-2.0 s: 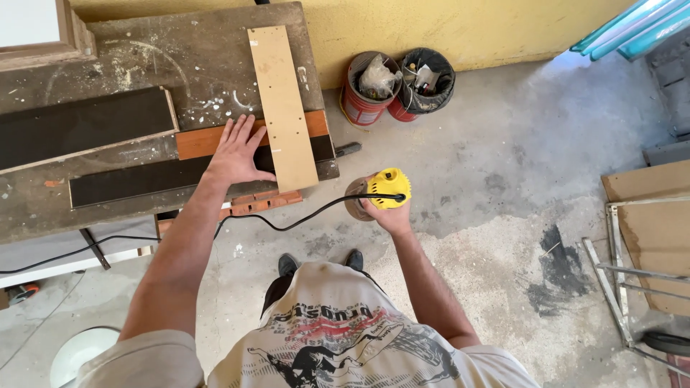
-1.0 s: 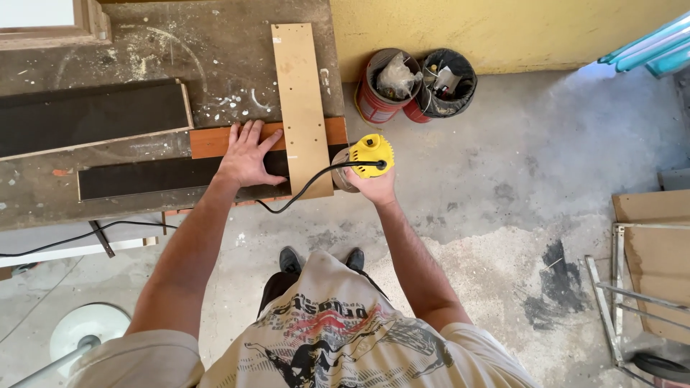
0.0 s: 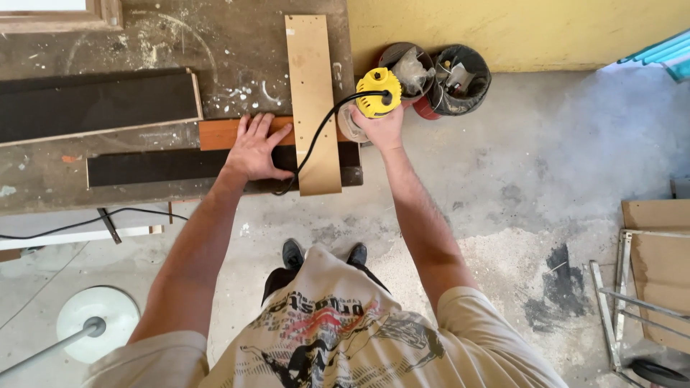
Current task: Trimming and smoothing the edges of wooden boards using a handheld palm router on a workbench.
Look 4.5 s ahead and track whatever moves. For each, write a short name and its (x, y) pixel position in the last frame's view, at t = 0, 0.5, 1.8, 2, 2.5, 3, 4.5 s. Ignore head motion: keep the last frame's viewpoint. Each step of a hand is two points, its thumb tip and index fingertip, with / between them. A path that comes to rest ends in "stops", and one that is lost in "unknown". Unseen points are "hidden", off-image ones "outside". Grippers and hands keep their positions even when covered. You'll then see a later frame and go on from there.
yellow palm router: (372, 99) (383, 200) outside outside outside outside outside
narrow dark board: (199, 165) (215, 160) (215, 160) (215, 160) (215, 160) (215, 160) (194, 165)
wide dark chipboard plank: (99, 109) (99, 109) (99, 109) (91, 100) (107, 97) (198, 108) (302, 223)
wide dark chipboard plank: (97, 78) hidden hidden hidden hidden hidden (290, 223)
left hand: (290, 179)/(291, 127) (325, 213)/(332, 198) (32, 298)/(9, 272) (2, 286)/outside outside outside (206, 200)/(189, 147)
right hand: (348, 111)/(371, 93) (364, 212)/(372, 182) (51, 218)/(20, 201) (80, 155)/(50, 106) (63, 136)/(32, 74) (121, 160)/(115, 88) (279, 303)/(319, 260)

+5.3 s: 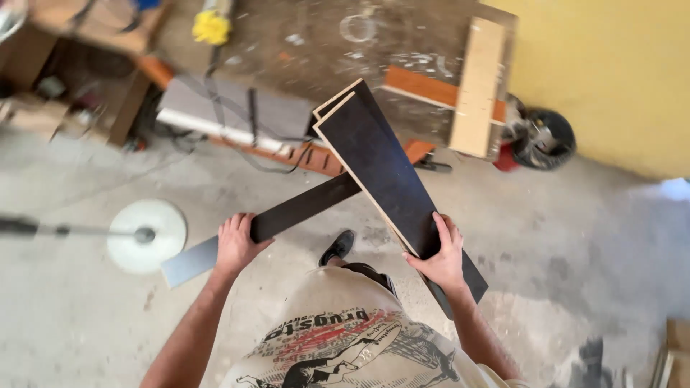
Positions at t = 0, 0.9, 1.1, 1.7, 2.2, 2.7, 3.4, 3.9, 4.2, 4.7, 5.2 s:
narrow dark board: (286, 213) outside outside outside outside outside outside outside outside outside outside
wide dark chipboard plank: (390, 194) outside outside outside outside outside outside outside outside outside outside
wide dark chipboard plank: (408, 183) outside outside outside outside outside outside outside outside stops
left hand: (272, 243)/(254, 217) outside outside outside outside outside outside outside outside outside outside
right hand: (406, 259)/(434, 214) (77, 384)/(13, 357) outside outside outside outside outside outside outside outside outside

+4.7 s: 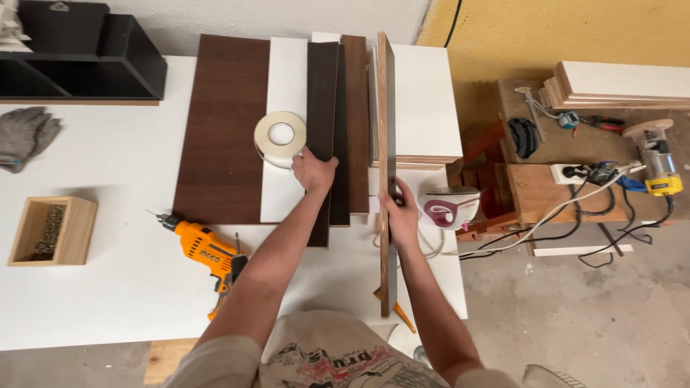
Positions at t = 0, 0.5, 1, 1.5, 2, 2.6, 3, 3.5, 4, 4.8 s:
narrow dark board: (321, 140) (323, 155) stops
wide dark chipboard plank: (386, 172) (402, 190) (390, 204) (381, 231) (381, 255) (385, 252) (381, 255) (346, 277) (296, 282) (283, 256)
orange corded drill: (205, 250) (205, 250) (209, 248) (202, 251) (137, 245) (105, 245) (95, 257) stops
yellow and black cordless drill: (237, 267) (237, 267) (237, 267) (237, 267) (237, 267) (237, 267) (250, 287) (132, 229) (111, 207) (111, 207)
left hand: (332, 162)/(308, 153) (357, 152)/(348, 151) (225, 267)/(204, 267) (218, 289)/(192, 265) (163, 286)/(134, 262) (115, 284)/(95, 263) (266, 292)/(229, 258) (141, 228)/(111, 200) (230, 274)/(234, 231) (248, 262)/(242, 256)
right hand: (379, 192)/(398, 179) (417, 255)/(406, 225) (404, 297)/(382, 253) (377, 329)/(371, 282) (369, 356)/(374, 302) (384, 346)/(381, 302) (386, 343)/(383, 292) (360, 353)/(357, 298) (330, 330)/(320, 288) (349, 262)/(358, 257)

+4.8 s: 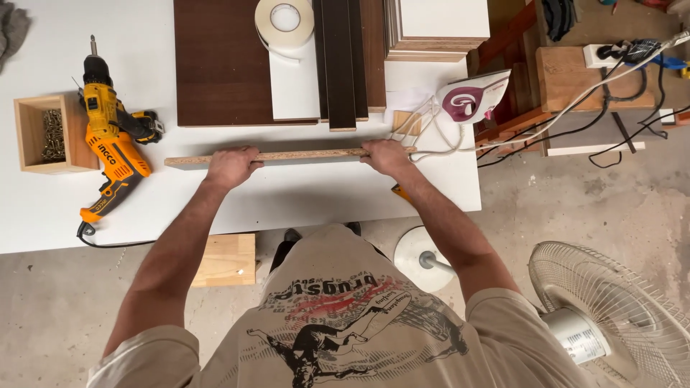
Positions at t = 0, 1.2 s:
wide dark chipboard plank: (293, 158) (279, 156)
left hand: (259, 166)/(251, 160) (248, 181)/(237, 163)
right hand: (361, 162)/(369, 156) (299, 162)/(280, 172)

